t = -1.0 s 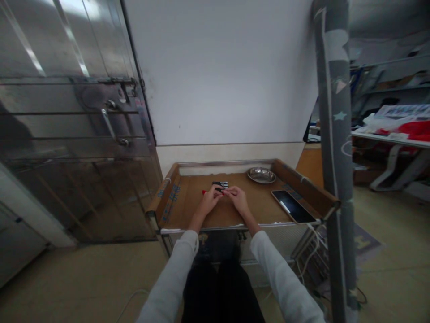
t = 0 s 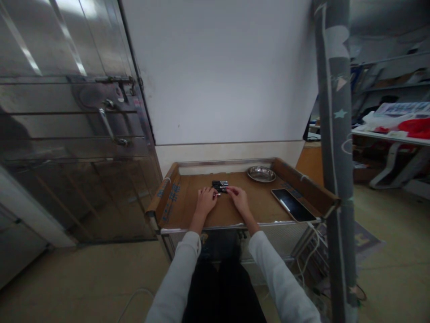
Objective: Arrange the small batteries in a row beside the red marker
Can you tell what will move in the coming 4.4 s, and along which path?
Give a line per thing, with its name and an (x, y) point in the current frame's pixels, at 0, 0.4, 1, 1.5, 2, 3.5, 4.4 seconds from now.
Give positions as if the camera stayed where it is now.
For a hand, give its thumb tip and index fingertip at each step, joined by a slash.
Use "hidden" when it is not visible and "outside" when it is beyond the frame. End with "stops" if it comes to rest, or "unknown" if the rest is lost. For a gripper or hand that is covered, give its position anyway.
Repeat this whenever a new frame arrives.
red marker: (212, 195) (217, 192) (204, 187) (200, 185) stops
black marker: (221, 188) (220, 189) (220, 189) (220, 189) (221, 190) (220, 191) (201, 186)
left hand: (216, 196)/(217, 195) (220, 195)/(221, 192) (207, 189)/(210, 188) (217, 195)/(219, 195) (219, 196)/(219, 195) (219, 194)/(220, 193) (202, 188)/(203, 184)

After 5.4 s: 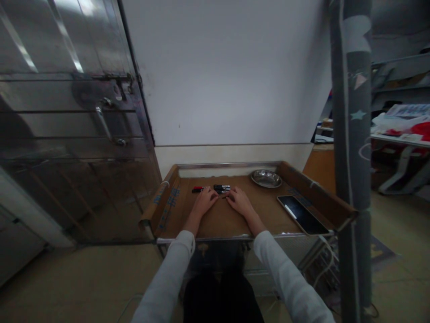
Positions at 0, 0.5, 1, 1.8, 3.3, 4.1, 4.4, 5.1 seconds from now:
black marker: (222, 192) (221, 192) (219, 199) (208, 191) (198, 193) stops
black marker: (222, 188) (222, 188) (222, 188) (222, 188) (223, 191) (225, 192) (222, 198) (211, 194)
right hand: (228, 198)/(227, 196) (224, 198)/(223, 196) (236, 190)/(234, 189) (228, 195)/(224, 183) (228, 196)/(227, 195) (235, 192)/(234, 191) (236, 194)/(236, 193) (232, 196)/(228, 181)

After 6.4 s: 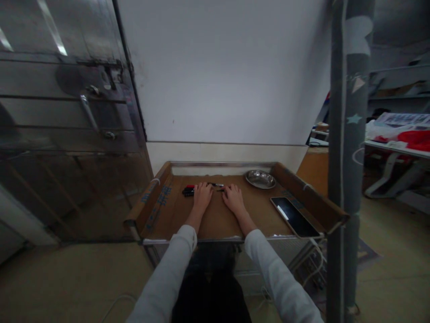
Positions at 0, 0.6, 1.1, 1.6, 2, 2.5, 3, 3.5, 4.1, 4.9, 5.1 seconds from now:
black marker: (216, 185) (216, 185) (217, 186) (222, 195) (220, 196) (195, 196) (196, 196) (196, 196) (216, 194) (213, 181) (209, 180)
left hand: (213, 190)/(213, 189) (218, 193)/(220, 192) (217, 192)/(222, 184) (220, 198)/(219, 196) (220, 199)/(220, 198) (197, 197)/(197, 195) (207, 201)/(210, 201) (197, 198)/(197, 194) (215, 194)/(215, 192) (211, 179)/(208, 173) (205, 178)/(203, 173)
right hand: (225, 193)/(224, 190) (224, 193)/(223, 192) (226, 192)/(225, 191) (231, 195)/(230, 195) (227, 198)/(225, 194) (226, 200)/(224, 191) (226, 199)/(221, 197) (225, 199)/(222, 197) (221, 192)/(219, 193) (220, 184)/(217, 182) (219, 186)/(217, 183)

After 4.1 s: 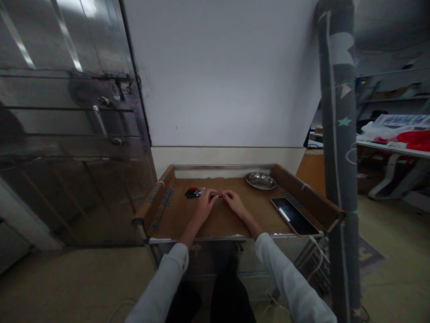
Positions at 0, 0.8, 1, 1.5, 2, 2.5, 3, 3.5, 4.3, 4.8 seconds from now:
black marker: (194, 196) (194, 196) (194, 196) (194, 196) (194, 196) (194, 196) (196, 194) (201, 195) (222, 185) (215, 186)
black marker: (218, 195) (215, 182) (211, 181) (216, 189) stops
left hand: (217, 195)/(217, 192) (213, 180)/(210, 174) (207, 179)/(205, 175) (214, 192)/(216, 190) (211, 192)/(215, 192) (215, 191)/(215, 190) (200, 195)/(198, 194) (201, 197)/(201, 195) (218, 187)/(218, 178) (207, 182)/(207, 179)
right hand: (222, 193)/(220, 194) (221, 185)/(218, 184) (220, 187)/(218, 184) (221, 192)/(217, 191) (223, 195)/(223, 195) (223, 192)/(223, 192) (225, 190)/(224, 191) (219, 190)/(216, 191) (225, 185)/(224, 184) (224, 187)/(223, 185)

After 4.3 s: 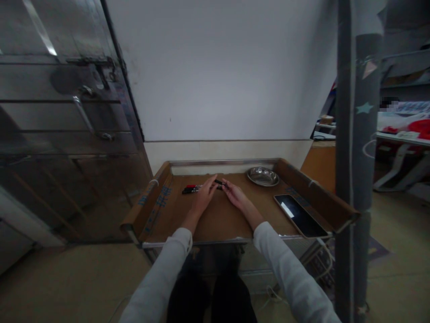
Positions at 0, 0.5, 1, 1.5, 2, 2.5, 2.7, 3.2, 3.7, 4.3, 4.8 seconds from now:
black marker: (190, 192) (190, 192) (190, 192) (190, 192) (190, 192) (193, 192) (199, 194) (215, 193) (218, 187) (212, 187) (213, 193)
left hand: (216, 185)/(216, 176) (205, 180)/(205, 177) (214, 193)/(215, 192) (213, 192)/(216, 190) (211, 191)/(212, 190) (194, 193)/(194, 190) (204, 194)/(200, 191) (221, 194)/(219, 190) (217, 191)/(218, 181) (204, 186)/(207, 183) (209, 196)/(213, 193)
right hand: (225, 182)/(223, 181) (223, 185)/(223, 183) (220, 187)/(220, 185) (220, 194)/(220, 193) (223, 191)/(219, 190) (226, 188)/(223, 188) (227, 186)/(223, 185) (218, 186)/(216, 188) (223, 184)/(222, 183) (221, 187)/(220, 184) (217, 196)/(213, 196)

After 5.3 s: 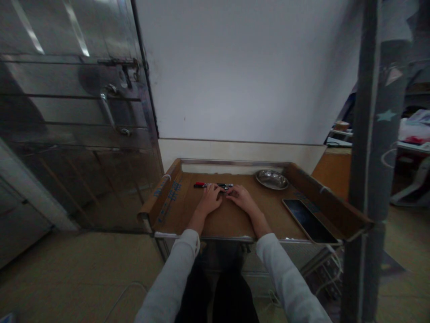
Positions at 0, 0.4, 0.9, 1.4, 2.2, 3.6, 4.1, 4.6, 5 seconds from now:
black marker: (201, 187) (201, 187) (201, 187) (203, 188) (207, 186) (221, 185) (227, 202) (220, 195) (223, 194)
left hand: (220, 198)/(224, 191) (225, 196)/(226, 196) (219, 193)/(218, 191) (204, 189)/(206, 185) (212, 188)/(211, 187) (215, 184)/(216, 180) (219, 199)/(221, 198) (215, 197)/(217, 194) (214, 197)/(217, 195)
right hand: (227, 197)/(227, 194) (230, 196)/(229, 195) (229, 193)/(228, 193) (232, 187)/(231, 189) (227, 187)/(227, 185) (232, 186)/(230, 184) (238, 182)/(239, 182) (224, 200)/(215, 194) (230, 199)/(226, 198)

